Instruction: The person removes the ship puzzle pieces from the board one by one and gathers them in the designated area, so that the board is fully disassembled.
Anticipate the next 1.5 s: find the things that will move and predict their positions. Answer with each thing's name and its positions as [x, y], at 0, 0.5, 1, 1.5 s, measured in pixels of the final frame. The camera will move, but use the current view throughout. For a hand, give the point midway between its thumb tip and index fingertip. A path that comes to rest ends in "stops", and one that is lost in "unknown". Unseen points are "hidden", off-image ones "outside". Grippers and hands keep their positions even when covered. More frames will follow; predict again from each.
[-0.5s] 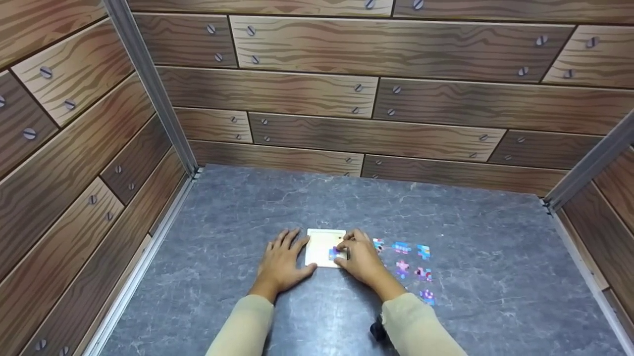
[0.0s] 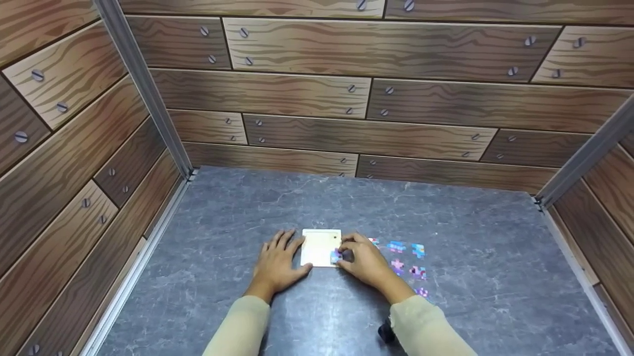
blue and purple puzzle piece: [336, 257] [360, 263] [374, 279] [372, 288]
right hand: [346, 260] [370, 265] [384, 281] [383, 291]

